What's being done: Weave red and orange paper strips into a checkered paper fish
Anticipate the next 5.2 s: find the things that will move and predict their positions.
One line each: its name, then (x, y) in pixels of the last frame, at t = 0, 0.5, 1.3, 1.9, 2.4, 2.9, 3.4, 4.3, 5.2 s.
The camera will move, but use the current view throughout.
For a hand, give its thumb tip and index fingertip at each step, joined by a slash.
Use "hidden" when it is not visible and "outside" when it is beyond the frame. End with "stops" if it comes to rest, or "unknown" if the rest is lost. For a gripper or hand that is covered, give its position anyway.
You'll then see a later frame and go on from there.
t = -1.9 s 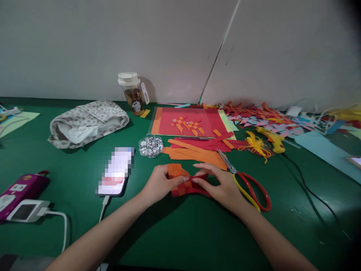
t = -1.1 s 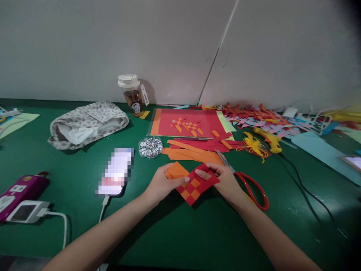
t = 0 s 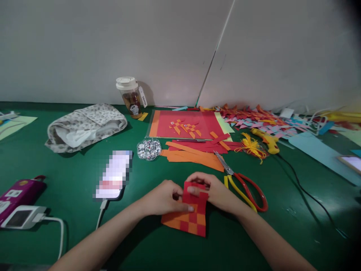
red and orange woven paper piece: (190, 214) (183, 180) (179, 193) (179, 191) (182, 192) (182, 191) (185, 196) (187, 188) (188, 181)
left hand: (195, 210)/(180, 213) (188, 177)/(189, 176) (190, 181)/(184, 178) (183, 174)/(181, 176) (186, 177)/(182, 175) (183, 173)/(180, 175) (188, 178)/(183, 177) (186, 183)/(178, 163) (181, 171)/(177, 172)
right hand: (188, 187)/(186, 185) (194, 181)/(195, 175) (189, 189)/(190, 182) (189, 190)/(190, 180) (191, 182)/(192, 177) (191, 181)/(187, 176) (191, 181)/(191, 182) (194, 174)/(194, 174) (199, 168)/(199, 168)

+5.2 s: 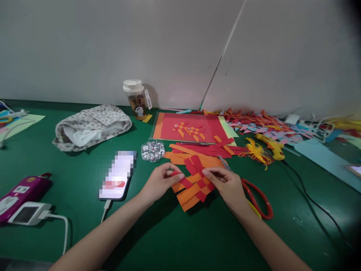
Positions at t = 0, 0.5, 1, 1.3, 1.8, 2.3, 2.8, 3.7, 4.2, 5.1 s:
red and orange woven paper piece: (192, 184) (190, 190) (192, 184) (189, 186) (192, 192) (189, 201) (196, 201) (200, 184) (193, 185) (187, 186)
left hand: (186, 175)/(181, 175) (186, 177)/(180, 175) (187, 175)/(178, 166) (188, 177)/(184, 180) (190, 181)/(188, 184) (192, 186)/(191, 185) (191, 193)/(191, 195) (188, 182)/(182, 164) (189, 179)/(184, 169) (188, 177)/(185, 171)
right hand: (204, 172)/(203, 172) (196, 180)/(196, 176) (198, 177)/(199, 172) (196, 180)/(196, 176) (196, 183)/(200, 181) (191, 194)/(189, 189) (194, 188)/(200, 192) (204, 173)/(204, 172) (197, 177)/(198, 178) (195, 180)/(196, 183)

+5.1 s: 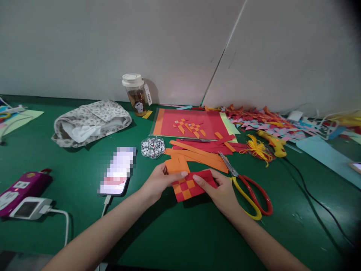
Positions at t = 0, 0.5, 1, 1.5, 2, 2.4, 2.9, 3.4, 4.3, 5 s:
red and orange woven paper piece: (188, 182) (188, 183) (188, 180) (188, 179) (192, 184) (192, 185) (192, 186) (192, 184) (192, 184) (178, 182)
left hand: (189, 174)/(185, 167) (186, 170)/(184, 169) (192, 181)/(193, 177) (183, 170)/(175, 153) (195, 193)/(196, 168) (191, 193)/(194, 171) (191, 207)/(200, 181) (186, 211)/(195, 188) (179, 185)/(182, 182) (168, 173)/(184, 166)
right hand: (195, 177)/(196, 179) (197, 176)/(197, 180) (198, 175)/(198, 178) (196, 176)/(197, 180) (194, 179)/(199, 185) (195, 177)/(206, 187) (196, 178)/(207, 186) (198, 176)/(201, 169) (142, 183)/(149, 188) (182, 180)/(178, 177)

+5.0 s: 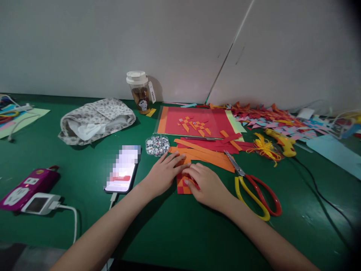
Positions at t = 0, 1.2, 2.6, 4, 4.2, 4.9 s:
red and orange woven paper piece: (184, 181) (194, 183) (195, 183) (194, 182) (193, 182) (191, 184)
left hand: (172, 172)/(189, 165) (189, 185)/(197, 187) (193, 192)/(197, 164) (193, 195)/(196, 166) (193, 194)/(196, 166) (184, 169)/(193, 170)
right hand: (187, 179)/(183, 176) (202, 187)/(200, 185) (203, 188)/(194, 172) (198, 177)/(196, 173) stops

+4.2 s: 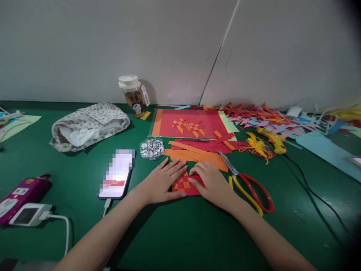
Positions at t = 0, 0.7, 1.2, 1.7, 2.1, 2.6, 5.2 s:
left hand: (187, 196)/(190, 167) (178, 170)/(188, 171) (182, 170)/(190, 171) (184, 171)/(189, 173) (184, 168)/(189, 170) (186, 196)/(187, 172) (184, 194)/(185, 168)

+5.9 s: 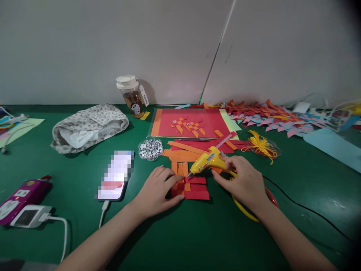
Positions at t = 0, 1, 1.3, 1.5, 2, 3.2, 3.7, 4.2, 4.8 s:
yellow hot glue gun: (212, 160) (206, 160) (202, 160) (202, 160) (202, 160) (201, 159) (202, 160) (202, 158) (203, 157)
left hand: (183, 195)/(184, 179) (181, 195)/(184, 193) stops
right hand: (215, 170)/(228, 170) (212, 170)/(224, 171) (210, 169)/(221, 173) (210, 169)/(221, 174) (211, 168)/(221, 176) (211, 168)/(223, 180) stops

